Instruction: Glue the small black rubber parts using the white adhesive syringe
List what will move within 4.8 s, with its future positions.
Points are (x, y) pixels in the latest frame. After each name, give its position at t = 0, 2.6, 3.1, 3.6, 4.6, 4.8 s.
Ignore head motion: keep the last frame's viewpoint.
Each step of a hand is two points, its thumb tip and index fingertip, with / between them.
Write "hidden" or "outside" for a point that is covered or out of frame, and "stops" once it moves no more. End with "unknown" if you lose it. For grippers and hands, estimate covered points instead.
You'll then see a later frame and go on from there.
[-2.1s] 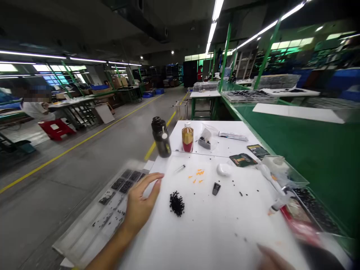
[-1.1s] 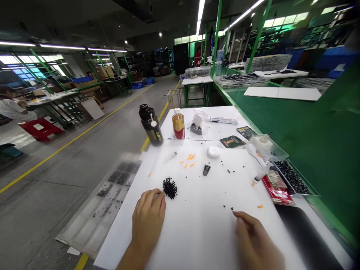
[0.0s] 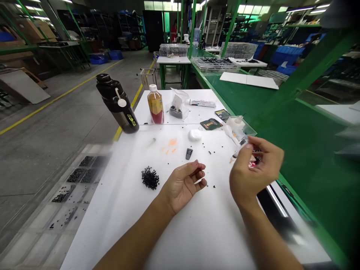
white adhesive syringe with orange tip: (241, 146) hidden hidden (267, 138) (240, 146) (240, 146)
small black rubber part: (200, 166) (208, 173) (207, 172) (198, 162) (204, 168) (205, 168)
left hand: (197, 163)/(199, 167) (200, 167)/(202, 168) (199, 167)/(202, 169) (192, 159)/(191, 161) (200, 164)/(201, 165) (200, 164)/(201, 165)

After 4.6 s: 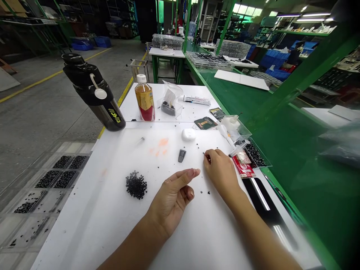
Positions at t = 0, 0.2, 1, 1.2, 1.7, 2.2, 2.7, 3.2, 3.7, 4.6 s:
small black rubber part: (199, 171) (199, 171) (193, 171) (193, 172) (194, 173) (192, 171) (191, 167) (191, 168) (189, 170) (192, 170)
small black rubber part: (204, 154) (204, 153) (194, 174) (194, 174) (194, 175) (191, 173) (190, 169) (189, 170) (186, 172) (191, 172)
right hand: (208, 157)/(205, 157) (208, 156)/(206, 158) (202, 176)/(197, 174) (201, 177)/(196, 172) (203, 177)/(196, 174) (200, 178)/(193, 173) (197, 171)/(192, 166) (196, 172)/(192, 164) (194, 173)/(188, 169) (197, 171)/(194, 172)

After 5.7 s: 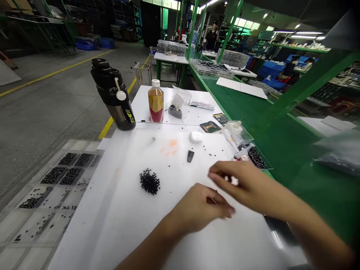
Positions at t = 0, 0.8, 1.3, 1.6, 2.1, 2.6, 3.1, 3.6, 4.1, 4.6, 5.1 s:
white adhesive syringe with orange tip: (243, 152) (243, 152) (243, 152) (243, 152) (243, 152) (243, 152) (256, 148) (259, 137) (259, 148) (257, 148) (255, 148)
small black rubber part: hidden hidden (203, 164) (204, 165) (205, 166) (206, 169) (209, 169) (212, 170) stops
left hand: (240, 209)/(236, 219) (268, 265)/(241, 265) (206, 165)/(205, 158) (206, 167)/(211, 165) (203, 162)/(211, 169) (206, 165)/(206, 171) (209, 166)/(210, 173) (210, 167)/(212, 170) (210, 169)/(217, 171) stops
right hand: (213, 176)/(217, 185) (170, 178)/(167, 179) (209, 166)/(206, 163) (209, 168)/(203, 162) (210, 169)/(206, 168) (252, 150)/(251, 145) (249, 141)/(244, 144) (302, 100)/(255, 135) (293, 120)/(259, 148) (286, 127)/(258, 147) (289, 121)/(255, 148)

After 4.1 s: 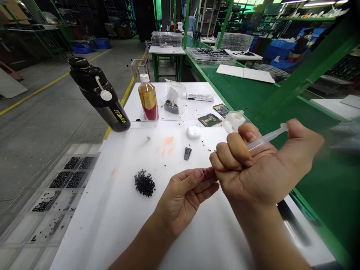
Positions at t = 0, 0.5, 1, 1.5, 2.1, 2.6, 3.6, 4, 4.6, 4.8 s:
white adhesive syringe with orange tip: (254, 145) (253, 145) (251, 145) (248, 145) stops
small black rubber part: (206, 172) (206, 172) (204, 173) (198, 165) (203, 170) (204, 171) (195, 162) (194, 163) (199, 168) (199, 168)
small black rubber part: (223, 144) (223, 144) (223, 144) (223, 144) (220, 150) (218, 152) (196, 161) (196, 163) (200, 168) (200, 168)
left hand: (202, 169)/(209, 172) (202, 170)/(209, 173) (202, 171)/(208, 174) (195, 165)/(198, 167) (199, 169)/(201, 169) (201, 170)/(202, 169) (189, 161)/(194, 162) (190, 162)/(195, 162) (199, 163)/(206, 166) (199, 164)/(205, 167)
right hand: (298, 106)/(255, 144) (289, 116)/(253, 143) (293, 107)/(250, 144) unknown

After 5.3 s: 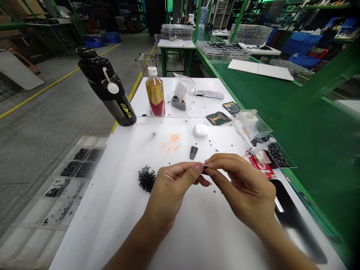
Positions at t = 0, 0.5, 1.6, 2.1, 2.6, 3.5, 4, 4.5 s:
small black rubber part: (205, 167) (207, 167) (202, 167) (197, 169) (203, 169) hidden hidden hidden
left hand: (205, 164)/(213, 165) (207, 167)/(212, 160) (201, 168)/(206, 165) (197, 169)/(205, 167) (201, 166)/(207, 165) unknown
right hand: (210, 174)/(209, 168) (212, 175)/(210, 168) (206, 172)/(203, 165) (204, 173)/(198, 168) (206, 172)/(202, 167) (287, 143)/(287, 142) (285, 148)/(282, 147) (314, 144)/(302, 135)

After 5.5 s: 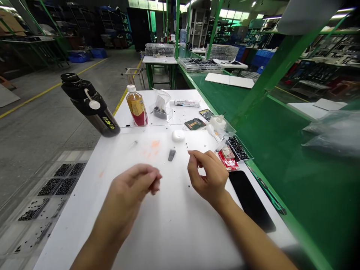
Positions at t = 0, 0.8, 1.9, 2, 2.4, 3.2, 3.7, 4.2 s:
small black rubber part: (158, 174) (175, 159) (168, 151) (169, 152) (176, 159) (181, 162) (182, 164) (178, 160)
left hand: (157, 171)/(157, 175) (175, 160)/(175, 158) (163, 151)/(171, 146) (165, 151)/(172, 147) (176, 157)/(184, 157) (179, 158)/(189, 166) (180, 160)/(185, 164) (176, 156)/(182, 162)
right hand: (193, 159)/(188, 155) (179, 163)/(176, 157) (175, 171)/(169, 170) (176, 169)/(171, 168) (183, 163)/(178, 159) (183, 163)/(184, 161) (212, 146)/(215, 142) (209, 141)/(211, 143)

